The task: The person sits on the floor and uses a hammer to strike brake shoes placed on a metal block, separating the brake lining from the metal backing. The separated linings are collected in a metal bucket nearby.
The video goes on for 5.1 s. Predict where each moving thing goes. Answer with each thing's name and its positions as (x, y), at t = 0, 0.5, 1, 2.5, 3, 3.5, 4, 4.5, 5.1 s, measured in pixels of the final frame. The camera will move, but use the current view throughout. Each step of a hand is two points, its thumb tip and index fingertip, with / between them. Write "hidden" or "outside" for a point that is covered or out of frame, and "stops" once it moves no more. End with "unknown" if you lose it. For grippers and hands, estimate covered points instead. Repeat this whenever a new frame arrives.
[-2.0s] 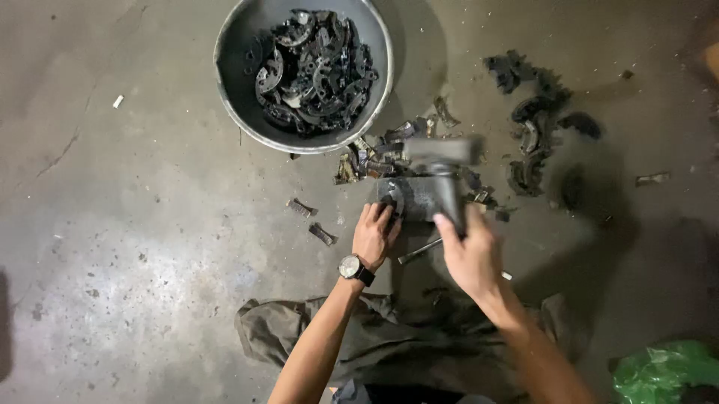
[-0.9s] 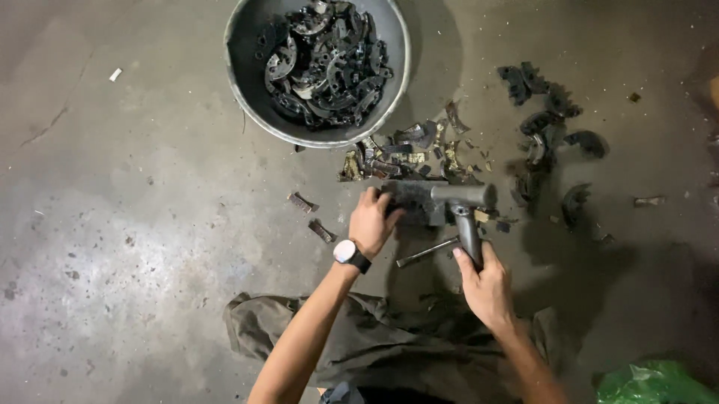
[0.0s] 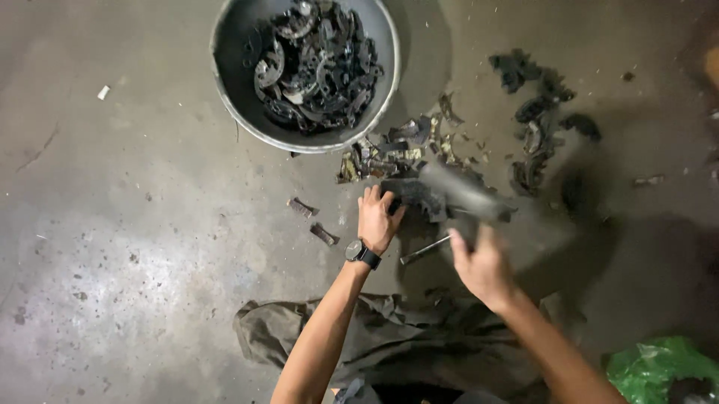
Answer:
metal hammer: (463, 206) (441, 207) (433, 202) (454, 226) (453, 220) (484, 220) (487, 219) (549, 227) (539, 237)
thin steel chisel: (426, 249) (426, 249) (426, 249) (426, 249) (426, 249) (426, 249) (446, 244) (476, 189) (485, 201)
curved dark brake shoe: (398, 198) (398, 203) (400, 202) (392, 216) (367, 195) (441, 187) (437, 208) stops
left hand: (402, 208)/(393, 201) (400, 212)/(388, 207) (400, 213)/(387, 209) (383, 229)/(390, 184) (348, 214)/(359, 192) (411, 206)/(409, 205) (414, 250)/(419, 239) (437, 190)/(432, 183) (435, 200)/(438, 195)
right hand: (454, 234)/(461, 230) (448, 240)/(460, 237) (444, 240)/(458, 236) (450, 262)/(463, 266) (449, 257)/(454, 268) (476, 263)/(477, 272) (479, 260)/(479, 271) (524, 246)/(530, 238) (516, 262)/(521, 259)

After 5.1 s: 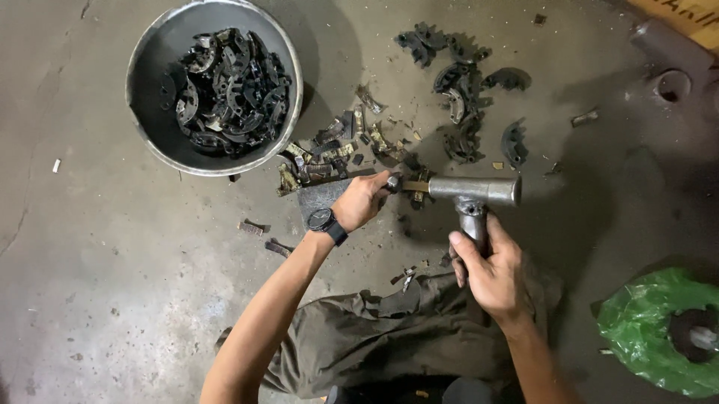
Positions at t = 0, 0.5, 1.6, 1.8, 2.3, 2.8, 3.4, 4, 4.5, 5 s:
metal hammer: (472, 206) (463, 208) (466, 191) (451, 201) (446, 202) (446, 186) (450, 188) (457, 223) stops
thin steel chisel: (389, 185) (392, 187) (375, 169) (386, 177) (389, 181) (399, 180) (379, 177) (311, 178) (283, 197) (313, 183)
curved dark brake shoe: (383, 200) (383, 200) (383, 200) (383, 200) (383, 200) (383, 200) (383, 200) (383, 200) (367, 198) (360, 208)
left hand: (384, 192)/(383, 186) (382, 197)/(384, 189) (378, 180)/(377, 172) (374, 189)/(383, 168) (381, 195)/(387, 185) (381, 197)/(394, 182) (369, 194)/(381, 181) (322, 181)/(318, 183) (300, 196)/(297, 194) (328, 190)/(323, 188)
right hand: (454, 237)/(460, 233) (448, 240)/(450, 230) (456, 225)/(467, 191) (445, 232)/(457, 197) (440, 234)/(450, 201) (447, 216)/(457, 187) (443, 216)/(452, 188) (461, 236)/(467, 225) (390, 200)/(383, 194) (387, 210)/(389, 203)

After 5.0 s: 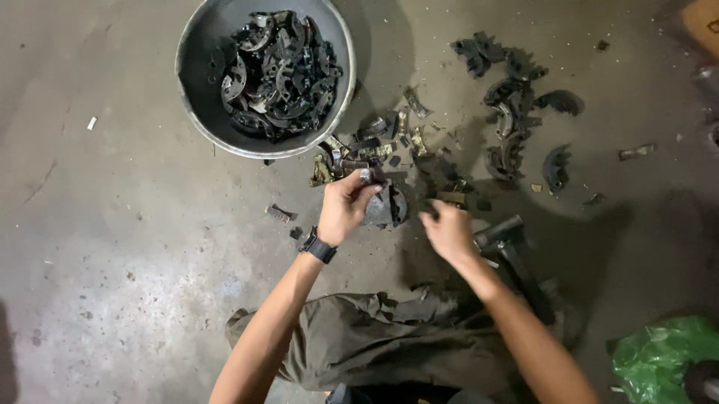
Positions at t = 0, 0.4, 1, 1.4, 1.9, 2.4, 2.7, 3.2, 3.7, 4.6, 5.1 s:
metal hammer: (506, 247) (508, 244) (503, 224) (496, 197) (464, 186) (466, 177) (452, 188) (463, 169) (454, 183) (466, 186) (457, 158)
thin steel chisel: (368, 180) (409, 179) (412, 181) (416, 183) (414, 185) (411, 186) (408, 190) (410, 179) (410, 185) (404, 179) (409, 178)
left hand: (376, 187)/(371, 184) (413, 188)/(400, 182) (415, 192)/(403, 183) (415, 192)/(405, 185) (411, 195)/(416, 184) (408, 196)/(410, 190) (400, 201)/(411, 190) (410, 193)/(404, 187) (405, 194)/(416, 182) (406, 189)/(398, 183) (409, 188)/(404, 180)
right hand: (424, 214)/(426, 207) (500, 268)/(521, 246) (488, 247)/(489, 231) (475, 225)/(485, 198) (450, 211)/(450, 196) (455, 210)/(454, 192) (447, 221)/(445, 194) (450, 201)/(449, 183) (441, 207)/(447, 195) (449, 214)/(451, 186) (452, 189)/(453, 164)

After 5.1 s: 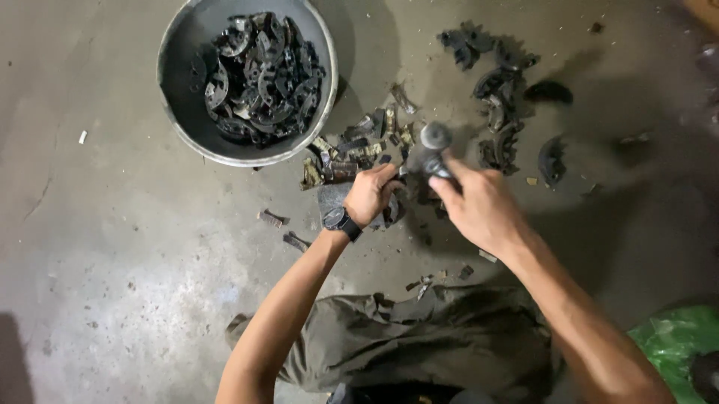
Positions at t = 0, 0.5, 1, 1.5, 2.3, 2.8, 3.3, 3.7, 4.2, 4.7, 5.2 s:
metal hammer: (433, 157) (457, 199) (422, 222) (467, 231) (490, 228) (490, 232) (470, 219) (468, 217) (516, 226) (534, 239) (529, 254)
thin steel chisel: (399, 173) (373, 168) (396, 190) (414, 193) (422, 193) (422, 197) (426, 197) (424, 208) (372, 190) (327, 225) (327, 225)
curved brake lining strip: hidden hidden hidden hidden hidden hidden hidden hidden hidden (406, 238) (404, 219)
left hand: (399, 183)/(394, 175) (380, 172)/(378, 165) (396, 195)/(398, 185) (408, 202)/(409, 195) (407, 203)/(417, 195) (414, 204)/(418, 195) (409, 204)/(421, 199) (404, 210)/(424, 200) (377, 202)/(366, 191) (398, 240)/(384, 221) (389, 237)/(390, 248)
right hand: (440, 184)/(440, 157) (452, 218)/(449, 213) (420, 234)/(427, 220) (460, 247)/(456, 241) (482, 246)/(485, 231) (479, 250)/(482, 231) (473, 237)/(473, 222) (471, 236)/(473, 221) (511, 243)/(529, 216) (517, 252)/(529, 242) (437, 241)/(429, 233)

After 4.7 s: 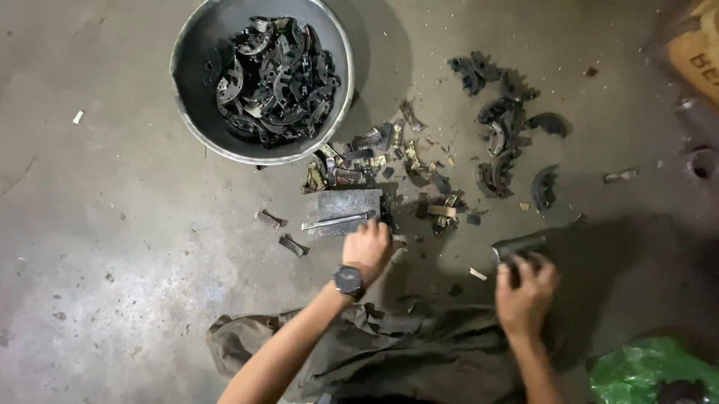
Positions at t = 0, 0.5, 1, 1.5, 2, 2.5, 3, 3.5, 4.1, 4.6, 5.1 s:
metal hammer: (521, 256) (516, 270) (516, 270) (516, 270) (516, 270) (516, 270) (516, 270) (519, 256) (519, 263) (481, 272) (491, 257)
thin steel chisel: (337, 221) (337, 221) (337, 221) (337, 221) (337, 221) (324, 233) (318, 204) (416, 204) (423, 199) (424, 211) (423, 215)
curved dark brake shoe: (388, 210) (388, 210) (388, 210) (386, 211) (385, 212) (384, 214) (392, 218) (435, 211) stops
curved brake lining strip: (397, 248) (402, 228) (386, 228) (386, 214) (397, 217) hidden hidden hidden hidden hidden hidden
left hand: (389, 249)/(377, 230) (386, 245)/(386, 256) (377, 247)/(389, 256) (342, 239)/(342, 232) (333, 239)/(331, 226) (331, 242)/(340, 225) (310, 199)/(306, 183) (405, 211)/(403, 203) (407, 209)/(414, 203) (411, 218)/(416, 210) (411, 221)/(408, 214)
right hand: (503, 268)/(515, 259) (431, 252)/(423, 244) (396, 249)/(391, 233) (398, 231)/(398, 216) (411, 224)/(403, 221) (400, 209)/(386, 198) (393, 212)/(399, 195) (504, 269)/(530, 250) (504, 276)/(500, 271) (471, 288)/(469, 282) (480, 272)/(475, 260)

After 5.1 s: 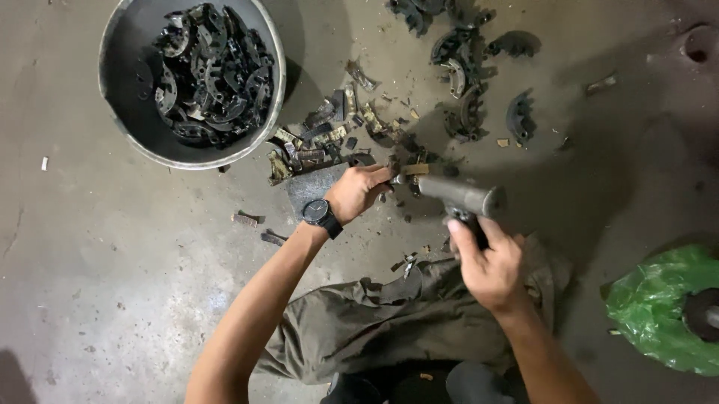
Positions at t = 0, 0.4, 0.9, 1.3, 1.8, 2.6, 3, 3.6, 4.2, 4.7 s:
metal hammer: (461, 209) (449, 196) (437, 204) (433, 211) (430, 213) (429, 234) (428, 229) (433, 213) (431, 215) (438, 199)
thin steel chisel: (394, 178) (394, 179) (374, 180) (374, 189) (389, 201) (354, 182) (377, 196) (359, 170) (384, 183) (331, 164)
left hand: (389, 187)/(385, 181) (389, 187)/(388, 180) (375, 191)/(366, 184) (377, 197)/(378, 188) (371, 204)/(387, 193) (363, 191)/(361, 182) (365, 203)/(378, 189) (368, 182)/(363, 173) (369, 194)/(378, 180) (348, 172)/(344, 162)
right hand: (456, 226)/(451, 215) (441, 209)/(443, 194) (433, 217)/(433, 204) (428, 225)/(429, 226) (430, 228)/(430, 214) (424, 248)/(427, 233) (423, 242)/(428, 225) (427, 226)/(430, 216) (426, 231)/(426, 219) (434, 211)/(444, 182)

